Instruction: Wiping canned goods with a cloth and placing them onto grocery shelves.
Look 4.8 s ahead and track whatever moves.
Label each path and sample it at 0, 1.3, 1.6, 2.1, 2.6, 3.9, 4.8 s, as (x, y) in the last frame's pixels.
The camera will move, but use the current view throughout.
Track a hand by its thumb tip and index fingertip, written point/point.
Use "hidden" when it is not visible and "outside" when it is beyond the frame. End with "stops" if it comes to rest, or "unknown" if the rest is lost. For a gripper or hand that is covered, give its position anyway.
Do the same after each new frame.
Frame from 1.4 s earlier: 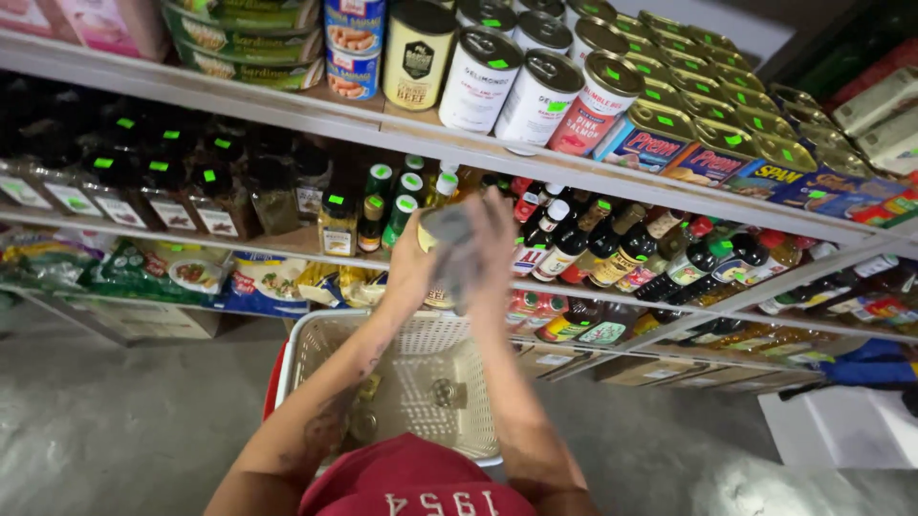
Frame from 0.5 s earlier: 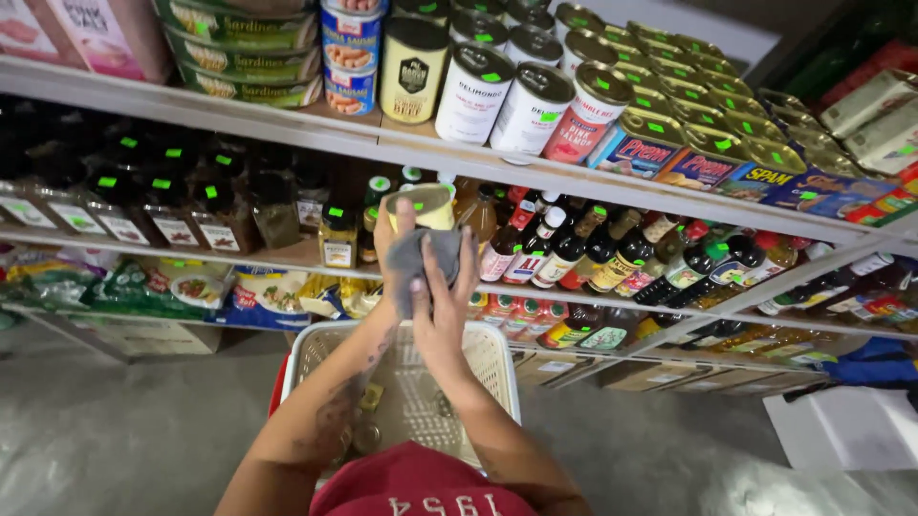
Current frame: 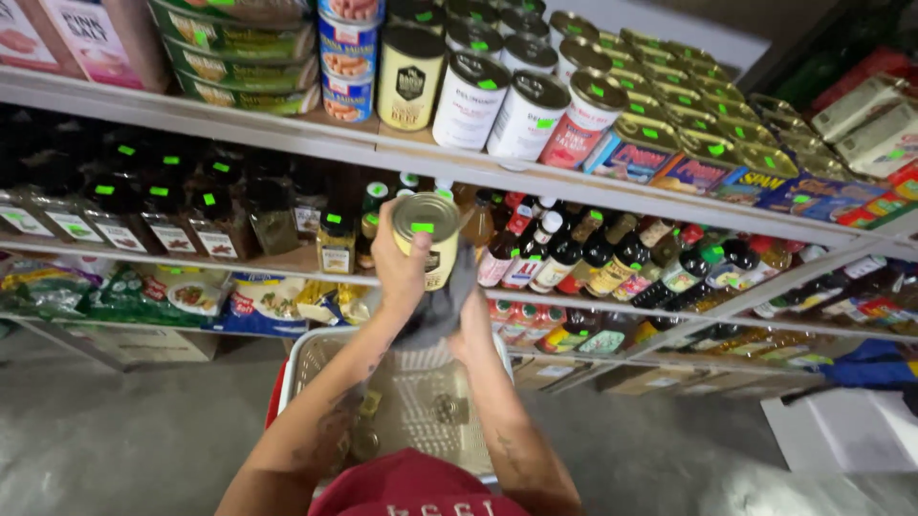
gray cloth: (442, 304) (422, 164) (430, 192) (436, 212) (427, 196) (418, 151) (432, 225)
cream corned beef can: (426, 241) (406, 75) (405, 73) (402, 90) (396, 94) (399, 79) (400, 73)
cream corned beef can: (410, 79) (410, 79) (410, 79) (410, 79) (410, 79) (398, 10) (399, 8)
left hand: (429, 233)/(406, 194) (405, 128)/(376, 44) (404, 124)/(372, 49) (398, 125)/(373, 77) (392, 133)/(367, 86) (379, 110)/(377, 107) (378, 96)/(372, 130)
right hand: (460, 279)/(455, 267) (401, 130)/(442, 83) (401, 127)/(444, 86) (398, 136)/(437, 102) (398, 137)/(435, 107) (408, 133)/(414, 107) (406, 138)/(414, 105)

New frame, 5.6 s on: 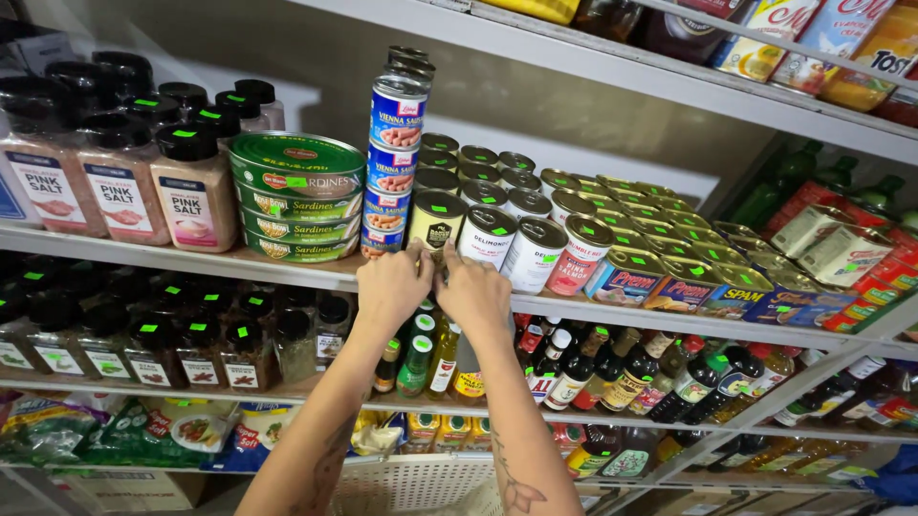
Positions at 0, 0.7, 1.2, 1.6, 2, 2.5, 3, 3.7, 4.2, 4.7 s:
gray cloth: (466, 354) (467, 359) (468, 360) (468, 358) (470, 357) (471, 350) (472, 353) (471, 351) (461, 448) outside
cream corned beef can: (435, 226) (434, 223) (433, 221) (434, 217) (432, 217) (434, 213) (433, 213) (432, 212) (432, 259) (432, 259)
left hand: (427, 255)/(419, 263) (422, 261)/(417, 249) (422, 259)/(418, 247) (427, 253)/(420, 248) (425, 253)/(417, 249) (421, 254)/(415, 250) (421, 260)/(419, 246) (417, 259)/(416, 239) (427, 278)/(425, 259) outside/(428, 505)
right hand: (438, 277)/(447, 247) (437, 274)/(451, 248) (441, 277)/(444, 244) (446, 274)/(446, 240) (437, 268)/(441, 239) (436, 266)/(442, 239) (437, 267)/(441, 238) (435, 269)/(438, 242) (441, 288)/(455, 278) (441, 496)/(444, 482)

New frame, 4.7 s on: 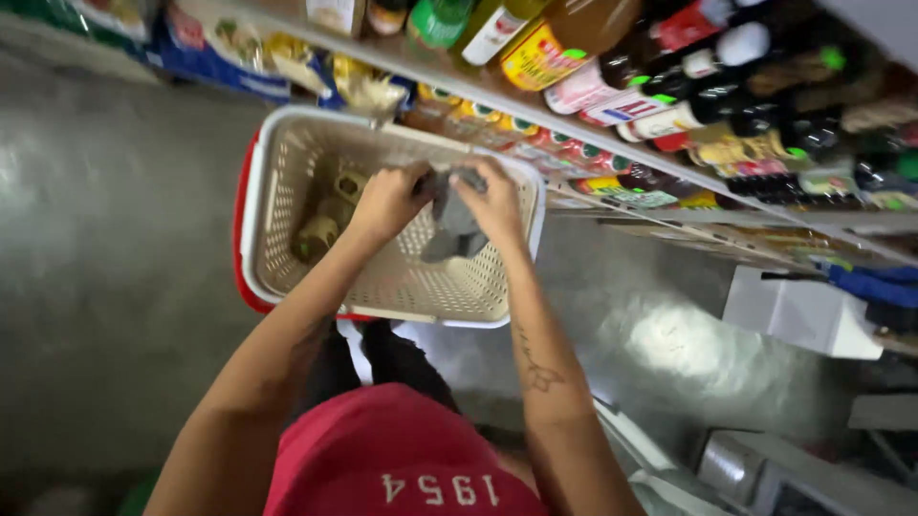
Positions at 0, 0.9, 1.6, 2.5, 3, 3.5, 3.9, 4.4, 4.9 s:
gray cloth: (453, 215) (451, 251) (399, 240) (589, 178) (617, 187) (647, 196) (610, 217) (507, 189) (525, 174)
cream corned beef can: hidden (442, 220) (404, 202) (491, 210) (556, 225) (541, 205) (549, 183) (496, 116) (518, 150)
left hand: (430, 197)/(429, 181) (440, 253)/(430, 237) (396, 182)/(419, 204) (533, 240)/(498, 128) (623, 207)/(566, 140) (587, 233)/(549, 149) (541, 230)/(574, 123) (504, 174)/(506, 34) (544, 109)/outside
right hand: (450, 183)/(458, 168) (442, 237)/(454, 206) (434, 208)/(432, 184) (629, 137)/(632, 113) (628, 182)/(706, 128) (674, 176)/(701, 142) (596, 204)/(617, 197) (513, 166)/(533, 175) (605, 68)/(561, 58)

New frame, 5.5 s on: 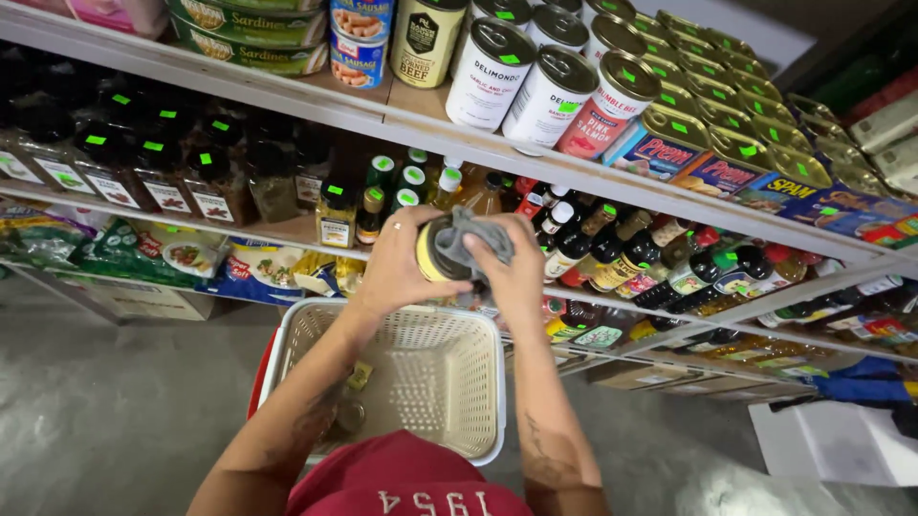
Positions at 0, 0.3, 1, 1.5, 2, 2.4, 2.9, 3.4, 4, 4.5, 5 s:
gray cloth: (476, 244) (472, 263) (444, 304) (460, 230) (445, 203) (441, 217) (443, 155) (446, 95) hidden hidden hidden
cream corned beef can: (442, 251) (435, 251) (427, 255) (416, 237) (430, 257) (431, 269) (474, 200) (429, 47) (422, 62) stops
left hand: (469, 292)/(438, 212) (462, 291)/(435, 217) (428, 221)/(403, 201) (366, 204)/(415, 207) (395, 203)/(415, 208) (406, 209)/(410, 202) (454, 271)/(463, 127) (422, 94)/(401, 21) (412, 92)/(384, 36) (416, 105)/(394, 65) (416, 101)/(394, 68)
right hand: (463, 245)/(474, 226) (459, 262)/(461, 249) (463, 219)/(452, 217) (467, 230)/(463, 222) (461, 208)/(454, 194) (455, 212)/(448, 188) (426, 231)/(486, 169) (417, 104)/(469, 68) (418, 108)/(462, 93) (427, 103)/(467, 90) (424, 103)/(464, 94)

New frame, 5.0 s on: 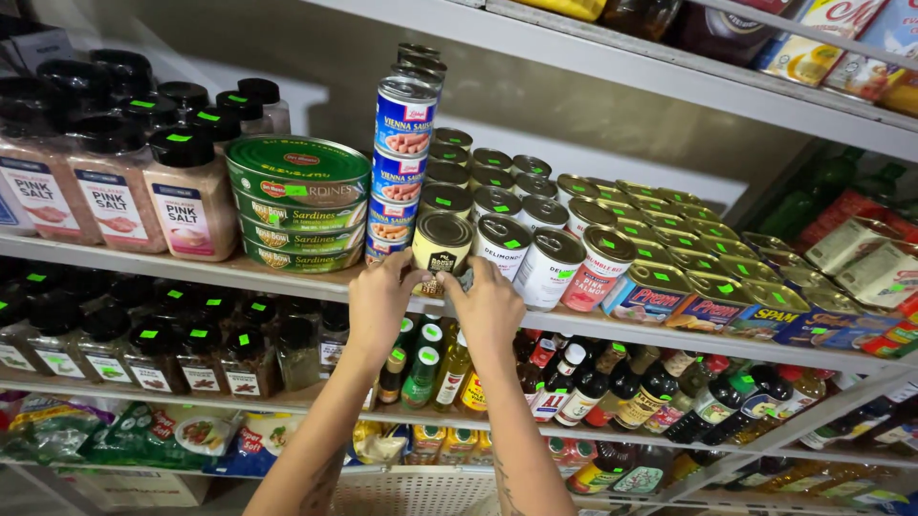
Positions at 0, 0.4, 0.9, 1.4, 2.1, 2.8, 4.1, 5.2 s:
gray cloth: hidden hidden hidden hidden hidden hidden outside (458, 473)
cream corned beef can: (439, 251) (440, 250) (440, 249) (438, 246) (441, 245) (440, 243) hidden (455, 261)
cream corned beef can: hidden hidden hidden hidden hidden hidden outside (454, 429)
left hand: (433, 278)/(413, 255) (433, 275)/(412, 257) (432, 276)/(412, 257) (430, 275)/(410, 256) (429, 273)/(414, 269) (423, 270)/(414, 270) outside (490, 476)/(475, 413)
right hand: (440, 278)/(470, 267) (439, 275)/(469, 266) (440, 275)/(468, 269) (443, 271)/(465, 265) (446, 272)/(466, 270) (445, 272)/(465, 268) outside (465, 452)/(467, 415)

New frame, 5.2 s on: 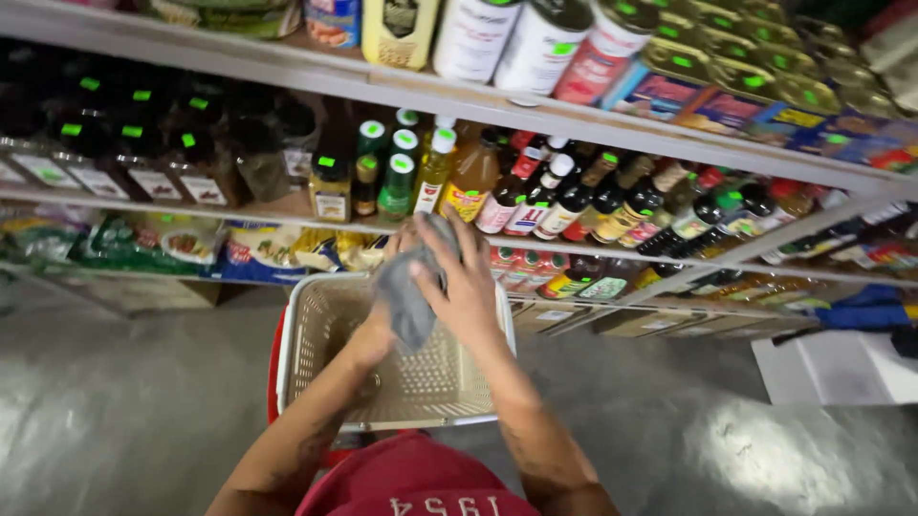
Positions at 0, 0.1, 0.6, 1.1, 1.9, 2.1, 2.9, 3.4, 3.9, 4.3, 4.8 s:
gray cloth: (412, 287) (419, 271) (433, 284) (441, 286) (450, 263) (474, 283) (501, 255) (490, 250) (498, 248) (498, 241) (495, 262)
cream corned beef can: (412, 247) (415, 245) (431, 236) (441, 239) (431, 255) (442, 259) (466, 259) (460, 251) (452, 261) (459, 259) (457, 248)
left hand: (447, 291)/(434, 232) (446, 290)/(445, 237) (426, 227)/(433, 220) (437, 217)/(440, 222) (435, 237)/(434, 224) (430, 231)/(425, 202) (479, 297)/(470, 221) (474, 283)/(458, 213) (465, 237)/(451, 217) (469, 256)/(455, 218) (489, 279)/(442, 201)
right hand: (420, 268)/(422, 232) (446, 242)/(444, 221) (416, 292)/(428, 252) (434, 271)/(475, 234) (423, 268)/(448, 224) (493, 248)/(468, 234) (473, 263)/(483, 250) (465, 268)/(472, 260) (491, 240)/(494, 215) (511, 207)/(496, 208) (514, 228)/(495, 228)

